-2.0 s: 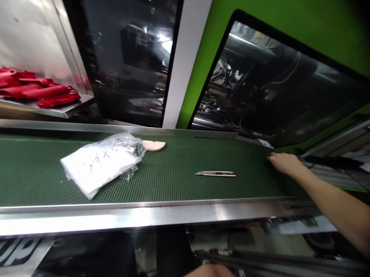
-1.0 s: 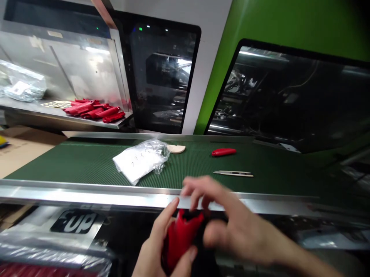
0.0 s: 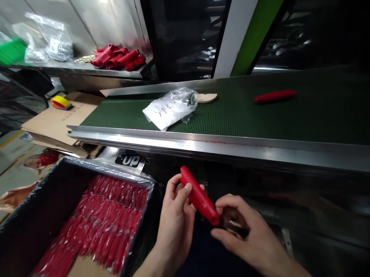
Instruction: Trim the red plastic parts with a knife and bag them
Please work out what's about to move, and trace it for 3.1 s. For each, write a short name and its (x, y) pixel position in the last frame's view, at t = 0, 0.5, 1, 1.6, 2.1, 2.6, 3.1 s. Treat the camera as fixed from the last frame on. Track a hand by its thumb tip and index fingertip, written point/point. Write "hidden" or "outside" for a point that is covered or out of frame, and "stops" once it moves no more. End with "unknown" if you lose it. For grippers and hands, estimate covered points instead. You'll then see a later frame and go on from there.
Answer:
red plastic handle shell: (200, 197) (218, 192) (215, 191) (204, 214) (205, 231) (206, 233) (203, 233)
cream-handled trimming knife: (234, 226) (257, 210) (257, 206) (243, 207) (242, 193) (245, 195) (241, 204)
left hand: (190, 182)/(185, 176) (195, 187)/(198, 182) (194, 187)/(194, 182) (203, 196)/(200, 181) (205, 212)/(210, 194) (207, 217)/(213, 198) (203, 214)/(208, 195)
right hand: (214, 227)/(213, 211) (245, 201)/(237, 196) (246, 203)/(237, 192) (240, 219)/(227, 198) (241, 204)/(222, 192) (244, 205)/(223, 193) (239, 213)/(218, 202)

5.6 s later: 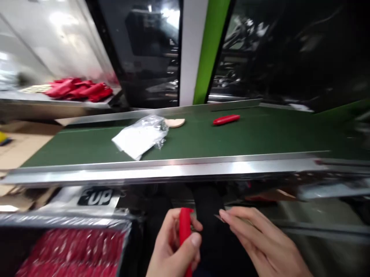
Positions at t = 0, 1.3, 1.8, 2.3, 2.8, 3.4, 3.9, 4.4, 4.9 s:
red plastic handle shell: (185, 239) (183, 266) (181, 268) (182, 269) (182, 276) outside outside outside outside
cream-handled trimming knife: (230, 222) (225, 227) (217, 230) (216, 231) (217, 235) (219, 235) (219, 236) (218, 234) (215, 227)
left hand: (197, 235)/(192, 229) (200, 254)/(197, 249) (191, 253)/(196, 240) (190, 255)/(198, 244) (183, 257)/(194, 256) (187, 269)/(196, 262) (184, 270)/(195, 264) (182, 262)/(195, 258) (174, 247)/(190, 254)
right hand: (241, 232)/(223, 217) (226, 240)/(206, 229) (221, 242)/(201, 232) (221, 244)/(200, 234) (222, 245)/(202, 238) (221, 251)/(200, 246) (221, 253)/(200, 248) (220, 250)/(199, 246) (219, 238)/(207, 229)

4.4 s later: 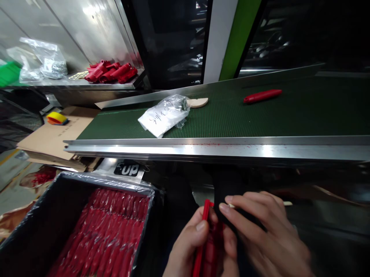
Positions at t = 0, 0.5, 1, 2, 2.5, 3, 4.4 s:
red plastic handle shell: (208, 242) (201, 240) (195, 197) (241, 106) (234, 112) (228, 117) (228, 117)
red plastic handle shell: (262, 96) (262, 96) (262, 96) (262, 96) (275, 70) (210, 187) (205, 230)
cream-handled trimming knife: (243, 205) (240, 199) (246, 198) hidden hidden (250, 177) (230, 204)
left hand: (204, 219)/(216, 220) (195, 208)/(212, 216) (191, 168)/(200, 166) (246, 106)/(241, 96) (260, 85)/(276, 62) (219, 184)/(216, 172) (200, 202)/(207, 198)
right hand: (243, 221)/(222, 211) (243, 210)/(231, 198) (250, 205)/(241, 190) unknown

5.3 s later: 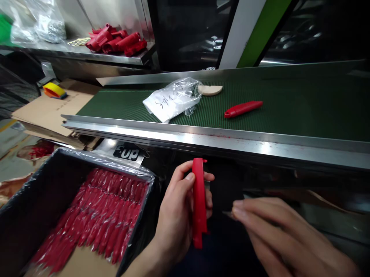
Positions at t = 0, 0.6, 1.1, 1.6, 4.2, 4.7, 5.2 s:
red plastic handle shell: (199, 202) (209, 216) (213, 219) (213, 221) (198, 194) (197, 190) (182, 180)
cream-handled trimming knife: (240, 215) (254, 198) (276, 190) (257, 199) hidden (239, 210) (257, 164)
left hand: (194, 172)/(200, 166) (232, 211)/(215, 187) (234, 219)/(227, 194) (228, 213)/(227, 190) (188, 164)/(204, 157) (186, 161)/(200, 155) (173, 162)/(174, 156)
right hand: (257, 232)/(233, 222) (256, 208)/(234, 191) (267, 198)/(250, 181) (258, 213)/(235, 195) unknown

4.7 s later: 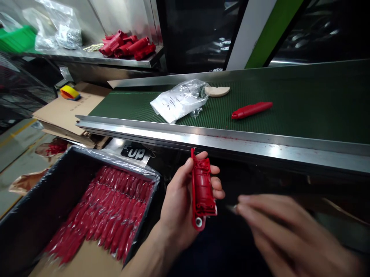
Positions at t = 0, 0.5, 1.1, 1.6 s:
red plastic handle shell: (202, 189) (187, 179) (205, 171) (209, 170)
cream-handled trimming knife: (246, 212) (266, 165) (288, 117) (288, 117)
left hand: (192, 161)/(207, 155) (179, 161)/(181, 156) (181, 172)/(184, 166) (185, 175)/(189, 169)

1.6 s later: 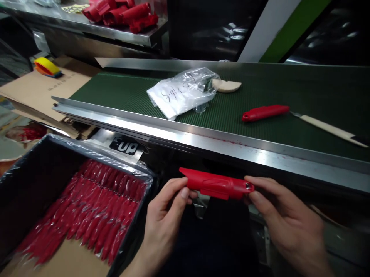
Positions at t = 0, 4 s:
red plastic handle shell: (216, 185) (161, 203)
left hand: (186, 189)/(191, 181) (174, 191)/(167, 186)
right hand: (251, 195)/(247, 180) (202, 187)/(200, 191)

